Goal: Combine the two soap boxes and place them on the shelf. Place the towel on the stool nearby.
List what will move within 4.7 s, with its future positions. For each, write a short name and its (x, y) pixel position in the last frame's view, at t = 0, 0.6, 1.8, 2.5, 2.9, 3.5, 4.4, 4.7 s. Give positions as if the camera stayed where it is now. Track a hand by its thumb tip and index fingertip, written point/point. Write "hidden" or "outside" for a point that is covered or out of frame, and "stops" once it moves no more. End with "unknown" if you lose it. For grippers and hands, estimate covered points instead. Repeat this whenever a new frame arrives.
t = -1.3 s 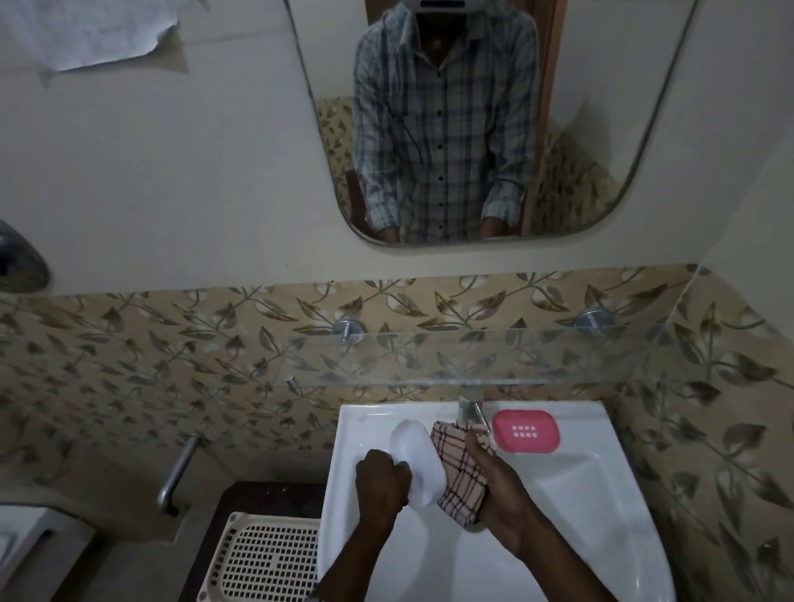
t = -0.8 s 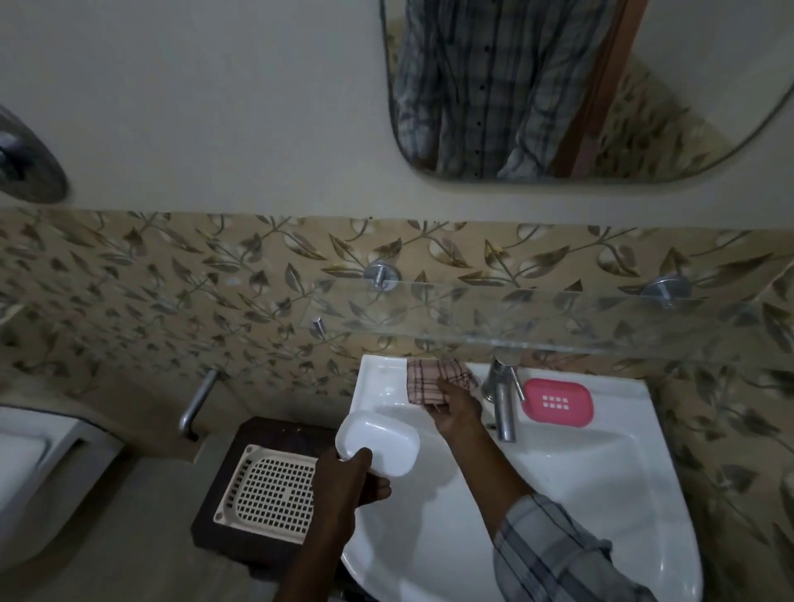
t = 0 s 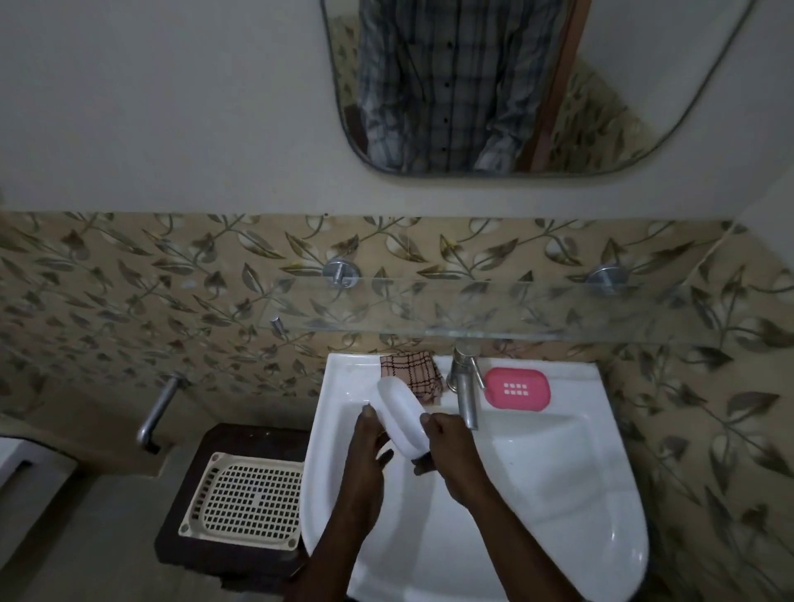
white soap box lid: (402, 417) (392, 427) (433, 392) (435, 392) (466, 366) (473, 289) stops
pink soap box base: (516, 389) (516, 389) (460, 395) (460, 396) (487, 342) (469, 317) stops
pink plaid towel: (413, 374) (413, 374) (413, 374) (413, 374) (413, 374) (413, 374) (413, 375) (408, 391)
left hand: (377, 410)/(396, 410) (376, 407)/(398, 412) (453, 371)/(455, 368) (466, 389)/(453, 363) (426, 357)/(426, 355) (438, 281)/(432, 293) (400, 386)/(388, 384) (401, 391)/(412, 385)
right hand: (423, 413)/(417, 435) (520, 401)/(523, 412) (454, 389)/(458, 372) (427, 422)/(434, 389) (471, 387)/(498, 357) (496, 275)/(509, 291) (443, 418)/(437, 408) (425, 409)/(432, 434)

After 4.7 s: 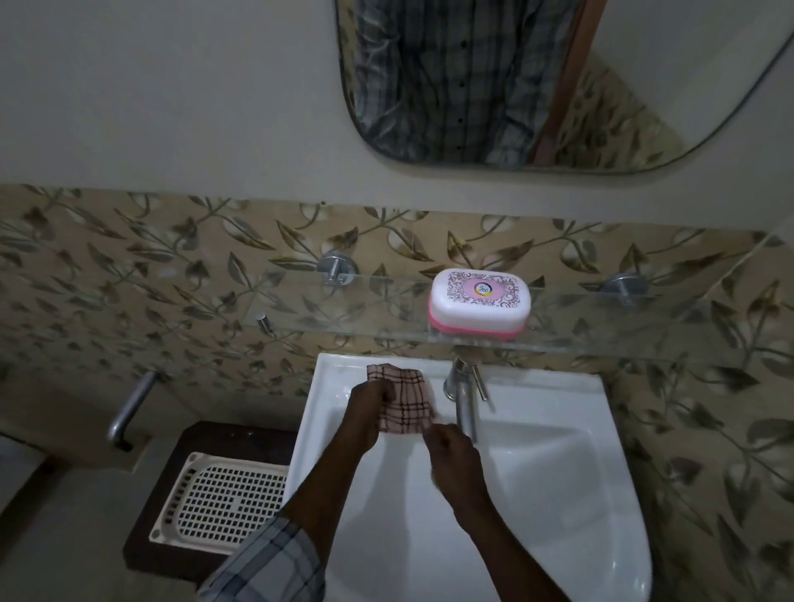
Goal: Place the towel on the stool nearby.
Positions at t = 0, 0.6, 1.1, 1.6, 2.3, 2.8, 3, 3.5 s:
pink plaid towel: (401, 398) (457, 558) outside hidden outside (106, 507) (142, 506) (179, 513)
left hand: (393, 398)/(405, 391) (406, 436)/(418, 435) (477, 476)/(458, 442) (413, 422)/(420, 428) (254, 406)/(270, 405) (160, 478)/(167, 475) (177, 477)/(179, 477) (211, 497)/(216, 486)
right hand: (419, 420)/(425, 446) (432, 424)/(437, 409) (450, 426)/(435, 429) (516, 417)/(511, 401) (383, 414)/(377, 406) (252, 485)/(248, 465) (262, 487)/(263, 472) (258, 515)/(261, 494)

